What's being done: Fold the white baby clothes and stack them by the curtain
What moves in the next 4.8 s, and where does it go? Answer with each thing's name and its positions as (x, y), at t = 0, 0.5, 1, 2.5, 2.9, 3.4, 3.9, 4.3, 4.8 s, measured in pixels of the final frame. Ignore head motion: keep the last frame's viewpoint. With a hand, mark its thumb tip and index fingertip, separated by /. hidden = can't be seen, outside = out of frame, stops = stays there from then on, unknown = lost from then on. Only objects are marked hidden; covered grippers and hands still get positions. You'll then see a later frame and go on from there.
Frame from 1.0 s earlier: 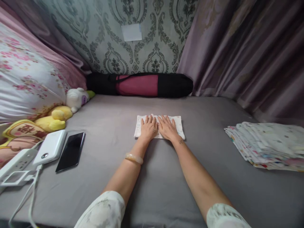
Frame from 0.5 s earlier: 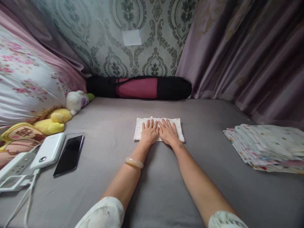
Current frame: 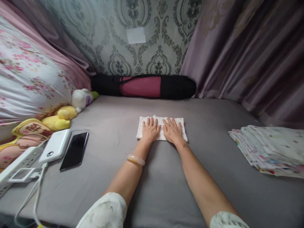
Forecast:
left hand: (160, 126)/(156, 119) (157, 124)/(151, 119) (151, 123)/(145, 118) (142, 118)/(141, 115) (141, 118)/(140, 115) (139, 117)/(139, 115) (135, 116)/(136, 114) (133, 114)/(136, 114) (136, 114)/(138, 113)
right hand: (165, 126)/(164, 120) (168, 125)/(168, 119) (173, 124)/(177, 119) (162, 126)/(163, 119) (157, 126)/(158, 119) (151, 126)/(152, 119) (146, 125)/(148, 119) (137, 124)/(140, 118) (140, 124)/(141, 117)

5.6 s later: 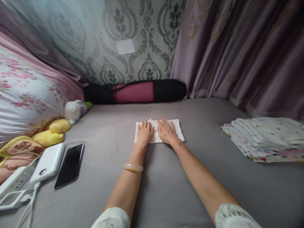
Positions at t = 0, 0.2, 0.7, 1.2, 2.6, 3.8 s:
folded white patterned baby cloth: (158, 131) (158, 131) (158, 131) (157, 130) (160, 113) (159, 127)
left hand: (153, 127)/(150, 122) (152, 127)/(148, 122) (149, 127)/(144, 123) (144, 123)/(144, 124) (143, 107)/(142, 108) (157, 123)/(156, 117)
right hand: (159, 127)/(158, 121) (162, 127)/(162, 121) (168, 125)/(172, 120) (174, 121)/(172, 122) (182, 109)/(178, 106) (162, 123)/(160, 116)

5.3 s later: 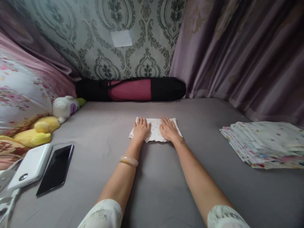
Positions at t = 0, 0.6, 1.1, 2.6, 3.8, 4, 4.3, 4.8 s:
left hand: (149, 123)/(145, 119) (143, 121)/(141, 118) (133, 116)/(136, 118) (130, 115)/(134, 118) (153, 124)/(153, 120) (152, 123)/(150, 120) (151, 124)/(148, 120) (145, 122)/(139, 118)
right hand: (162, 125)/(162, 119) (168, 124)/(171, 119) (154, 127)/(157, 121) (134, 123)/(136, 118) (156, 126)/(154, 120) (158, 125)/(157, 119) (160, 125)/(160, 120) (166, 123)/(169, 119)

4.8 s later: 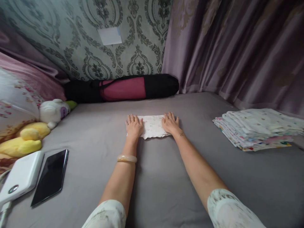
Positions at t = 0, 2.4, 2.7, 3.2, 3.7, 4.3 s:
folded white patterned baby cloth: (153, 127) (196, 115) (247, 113) (272, 113) (262, 115) (256, 118)
left hand: (141, 120)/(136, 116) (185, 104)/(183, 106) (233, 103)/(231, 105) (256, 112)/(254, 109) (244, 117)/(240, 113) (256, 127)/(250, 120)
right hand: (163, 119)/(165, 115) (226, 109)/(226, 112) (289, 101)/(288, 102) outside outside (294, 115)/(292, 116)

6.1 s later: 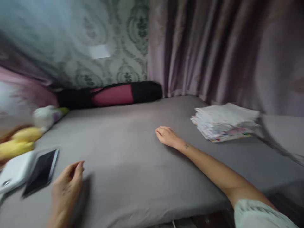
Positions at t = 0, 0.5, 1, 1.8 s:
black smartphone: (42, 172) (42, 172) (43, 168) (136, 152)
left hand: (82, 165)/(84, 164) (42, 188)/(26, 191) (53, 174)/(29, 181) (144, 166)/(127, 157)
right hand: (158, 131)/(157, 135) (147, 139)/(142, 137) (148, 138)/(145, 136) (144, 142)/(137, 145)

